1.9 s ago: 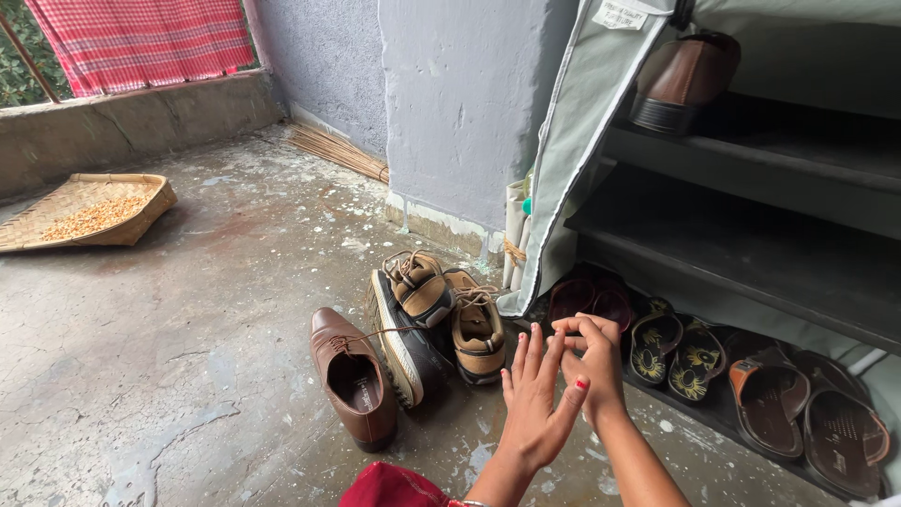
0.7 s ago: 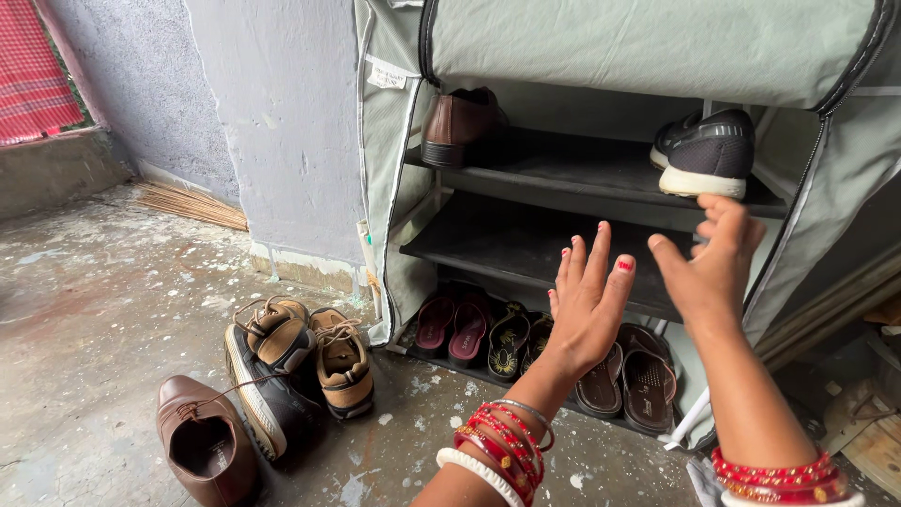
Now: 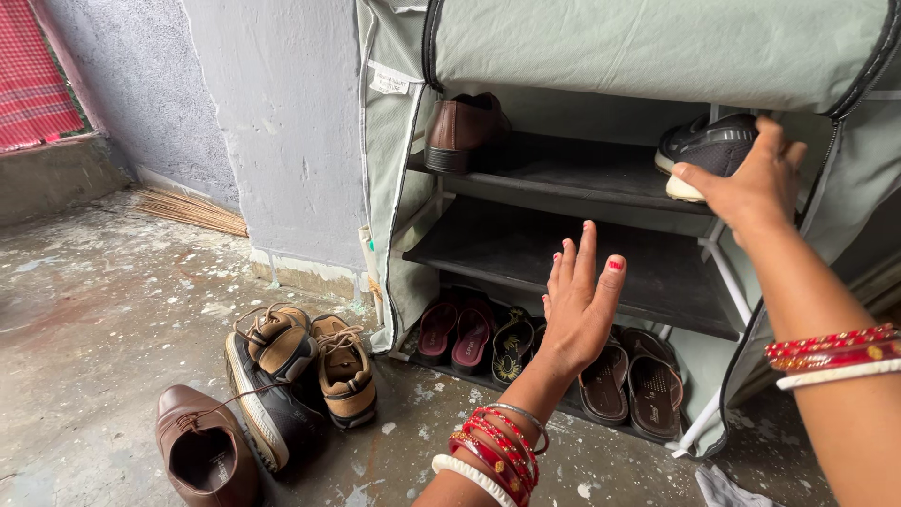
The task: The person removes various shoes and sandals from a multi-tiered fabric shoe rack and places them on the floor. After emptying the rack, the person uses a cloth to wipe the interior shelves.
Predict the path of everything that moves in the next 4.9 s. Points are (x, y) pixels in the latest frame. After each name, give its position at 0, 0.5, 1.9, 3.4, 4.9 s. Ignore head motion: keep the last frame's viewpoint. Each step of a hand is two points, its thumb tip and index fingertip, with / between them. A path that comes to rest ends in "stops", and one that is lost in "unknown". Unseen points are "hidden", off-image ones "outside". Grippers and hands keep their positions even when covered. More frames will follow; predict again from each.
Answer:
black sneaker with white sole: (708, 152) (718, 155) (587, 259) (150, 427) (172, 418)
left hand: (620, 262)/(585, 225) (600, 281)/(564, 243) (547, 342)/(514, 284) (202, 427)/(185, 429) (354, 291)/(338, 273)
right hand: (676, 178)/(762, 128) (693, 179)/(763, 131) (585, 376)/(668, 316) (232, 437)/(242, 392) (361, 301)/(369, 278)

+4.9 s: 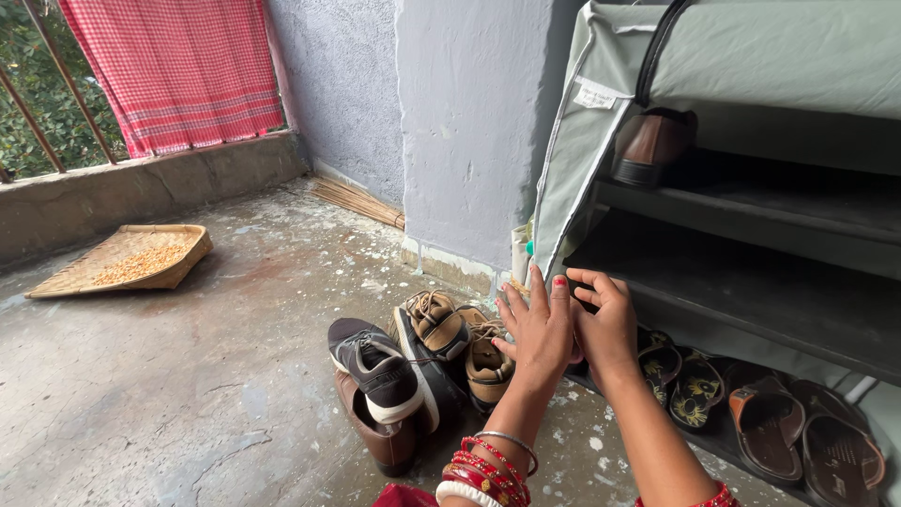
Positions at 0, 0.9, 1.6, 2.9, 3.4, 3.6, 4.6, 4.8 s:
brown leather dress shoe: (653, 145) (653, 145) (656, 148) (663, 157) (667, 215) (633, 246) (307, 385) (298, 406)
left hand: (560, 284)/(533, 267) (626, 240)/(595, 223) (595, 251)/(569, 235) (589, 279)/(550, 253) (611, 301)/(558, 268) (599, 310)/(553, 279) (329, 399)/(294, 404) (324, 415)/(296, 423)
right hand: (564, 294)/(570, 275) (626, 234)/(653, 202) (638, 180)/(690, 119) (648, 191)/(691, 136) (646, 298)/(694, 246) (621, 356)/(669, 306) (351, 460)/(333, 418) (352, 467)/(326, 429)

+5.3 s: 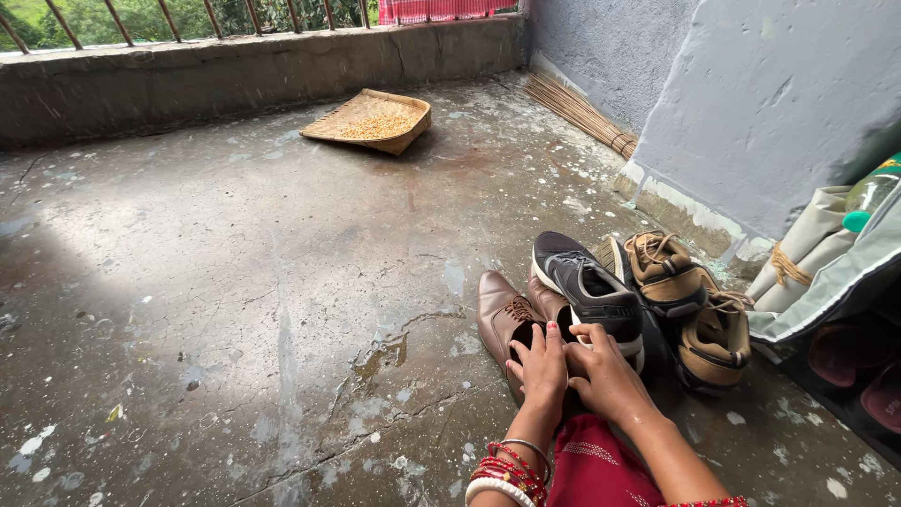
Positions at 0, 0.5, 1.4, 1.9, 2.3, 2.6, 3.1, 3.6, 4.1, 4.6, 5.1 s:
brown leather dress shoe: (510, 327) (527, 342) stops
maroon sandal: (884, 401) (884, 401) (884, 401) (884, 401) (884, 401) outside outside outside (748, 310) (542, 307) (461, 360)
left hand: (552, 328)/(535, 326) (660, 304)/(629, 290) outside/(899, 373) outside outside/(893, 377) outside/(877, 370) outside/(872, 372) outside/(860, 360) (750, 317)/(689, 273) (590, 327)/(535, 302) (517, 343)/(471, 333)
right hand: (574, 382)/(563, 349) (633, 370)/(633, 336) (845, 448)/(860, 413) (872, 437)/(894, 413) (864, 402)/outside (861, 398)/outside (899, 404)/outside outside (820, 392)/(776, 342) (606, 355)/(584, 328) (523, 390)/(513, 364)

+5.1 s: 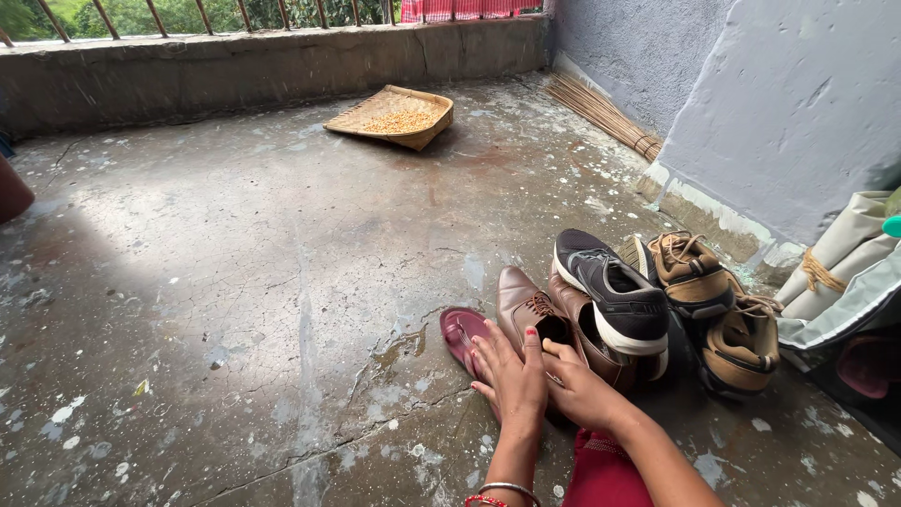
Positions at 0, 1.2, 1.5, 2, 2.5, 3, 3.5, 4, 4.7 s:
maroon sandal: (474, 348) (475, 366) stops
maroon sandal: (870, 366) (870, 366) (870, 366) (870, 366) (870, 366) (877, 343) (879, 350) (885, 370) (900, 402)
left hand: (531, 331)/(485, 321) outside/(844, 312) outside/(851, 332) (889, 380)/(830, 340) (887, 376)/(828, 344) (880, 379)/(823, 349) (877, 381)/(821, 351) (868, 382)/(815, 354) (868, 392)/(814, 359)
right hand: (536, 379)/(525, 353) (851, 359)/(807, 351) (864, 386)/(839, 381) (860, 401)/(859, 391) (821, 376)/(863, 350) (817, 354)/(854, 351) (825, 368)/(891, 357) (859, 379)/outside (895, 418)/(887, 424)

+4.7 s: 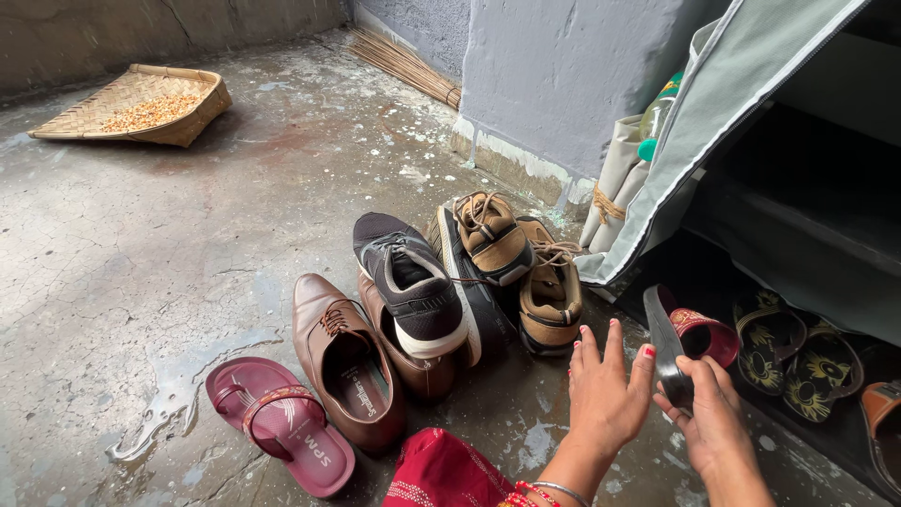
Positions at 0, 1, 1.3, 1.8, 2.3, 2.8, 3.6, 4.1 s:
maroon sandal: (686, 339) (446, 283) (348, 301) (287, 320) (259, 340) (269, 331) stops
left hand: (651, 351)/(611, 320) (411, 314)/(385, 285) (308, 322)/(288, 303) (288, 335)/(259, 326) (312, 333)/(283, 323) (363, 323)/(335, 306) (541, 344)/(501, 308) (638, 371)/(597, 331)
right hand: (683, 358)/(680, 362) (476, 350)/(479, 298) (371, 369)/(382, 308) (306, 366)/(308, 325) (319, 378)/(323, 340) (365, 362)/(366, 327) (531, 345)/(516, 325) (616, 358)/(603, 334)

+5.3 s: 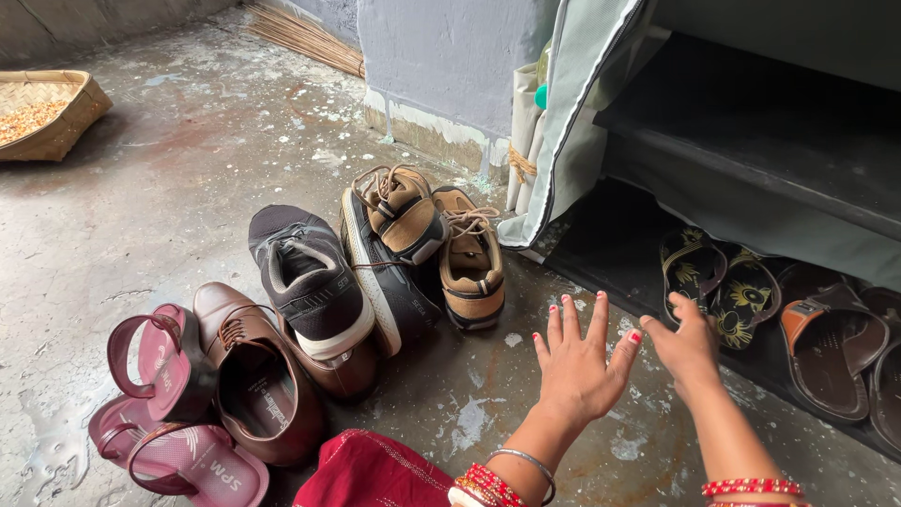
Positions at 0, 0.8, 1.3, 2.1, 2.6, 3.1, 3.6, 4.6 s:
black and gold flip-flop: (691, 270) (693, 269) (682, 281) (644, 300) (569, 277) (340, 288) (159, 345) (139, 338)
left hand: (638, 338)/(598, 293) (637, 338)/(597, 295) (635, 336)/(596, 295) (617, 331)/(575, 289) (503, 299)/(460, 258) (243, 322)/(226, 285) (143, 362)/(138, 342) (213, 343)/(204, 321)
right hand: (642, 320)/(674, 294) (654, 321)/(687, 304) (646, 321)/(689, 303) (649, 321)/(648, 311) (596, 326)/(586, 296) (392, 357)/(390, 305) (213, 386)/(221, 344) (253, 349)/(246, 320)

